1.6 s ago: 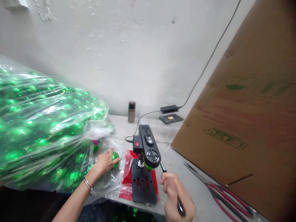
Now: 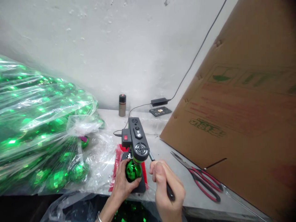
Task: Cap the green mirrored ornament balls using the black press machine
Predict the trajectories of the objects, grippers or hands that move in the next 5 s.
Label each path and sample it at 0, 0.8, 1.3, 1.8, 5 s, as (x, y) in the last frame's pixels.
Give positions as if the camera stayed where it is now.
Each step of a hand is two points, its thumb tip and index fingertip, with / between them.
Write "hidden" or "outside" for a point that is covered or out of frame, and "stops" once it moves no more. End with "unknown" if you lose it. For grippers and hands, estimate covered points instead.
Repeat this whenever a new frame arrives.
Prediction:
left hand: (137, 177)/(130, 160) (138, 181)/(131, 162) (138, 181)/(131, 162) (138, 181)/(132, 162) (101, 148)/(103, 144)
right hand: (157, 165)/(154, 181) (159, 173)/(152, 190) stops

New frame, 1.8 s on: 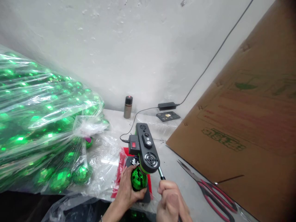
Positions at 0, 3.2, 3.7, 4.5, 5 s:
press machine lever with black grip: (170, 200) hidden (172, 196) (177, 198) (178, 198)
green mirrored ornament ball: hidden (105, 156) (110, 154) (133, 177) (131, 174)
left hand: (141, 188)/(135, 167) (104, 150)/(106, 146) (111, 159)/(110, 144) (136, 185)/(128, 165) (131, 177)/(124, 163)

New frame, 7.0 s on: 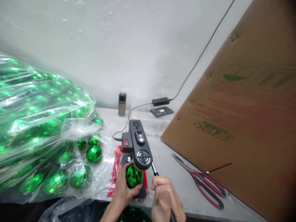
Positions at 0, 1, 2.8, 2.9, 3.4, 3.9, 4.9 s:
press machine lever with black grip: (163, 195) (163, 196) (170, 191) (169, 191) (168, 193) (166, 194) (163, 195)
green mirrored ornament ball: (94, 154) (94, 154) hidden (122, 171) (132, 176) (134, 176) (134, 175)
right hand: (162, 187)/(152, 201) (159, 187)/(152, 202) (162, 173)/(156, 193) (162, 174)/(157, 194) (161, 177)/(157, 196) (160, 181)/(153, 199) (162, 186)/(153, 202)

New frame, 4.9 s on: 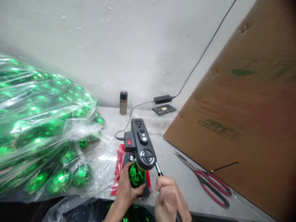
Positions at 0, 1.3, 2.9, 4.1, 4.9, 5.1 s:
green mirrored ornament ball: hidden hidden (98, 139) (125, 177) (138, 178) (138, 177)
left hand: (140, 182)/(131, 163) (140, 179)/(131, 162) (104, 137)/(100, 134) (125, 171)/(119, 158) (140, 180)/(132, 161) (140, 180)/(131, 162)

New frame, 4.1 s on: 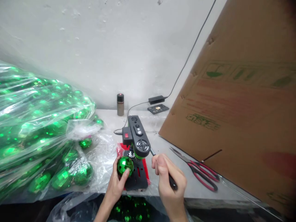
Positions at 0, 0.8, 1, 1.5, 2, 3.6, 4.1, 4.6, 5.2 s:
press machine lever with black grip: (165, 171) (164, 174) (162, 177) (162, 179) (163, 179) (166, 172) (163, 173) (161, 173) (163, 176)
green mirrored ornament ball: (125, 166) (135, 169) (136, 170) (136, 171) (137, 170) (135, 171) hidden hidden hidden
green mirrored ornament ball: (86, 142) (86, 142) (86, 142) (86, 142) (86, 142) (86, 142) (86, 142) (89, 143) (118, 150)
left hand: (125, 167)/(119, 157) (140, 175)/(131, 159) (140, 175)/(131, 159) (140, 175)/(132, 159) (140, 175)/(132, 159) (138, 178)/(129, 160) (105, 159)/(108, 152) (96, 136)/(92, 134) (113, 147)/(113, 142)
right hand: (159, 157)/(154, 175) (159, 164)/(154, 178) (158, 168)/(152, 181) (160, 170)/(152, 183) (161, 171)/(154, 185) (161, 158)/(157, 176) unknown

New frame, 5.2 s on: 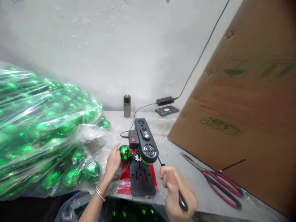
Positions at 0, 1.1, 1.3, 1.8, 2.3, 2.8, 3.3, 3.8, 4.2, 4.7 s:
green mirrored ornament ball: (124, 153) (134, 167) (136, 170) (138, 171) (143, 173) stops
right hand: (167, 173)/(163, 187) (168, 163)/(165, 182) (169, 164)/(166, 183) (169, 166)/(166, 186) (168, 167)/(165, 186) (169, 177)/(162, 193) (169, 180)/(161, 194) (170, 181)/(163, 195) (170, 179)/(163, 194) (169, 182)/(163, 197)

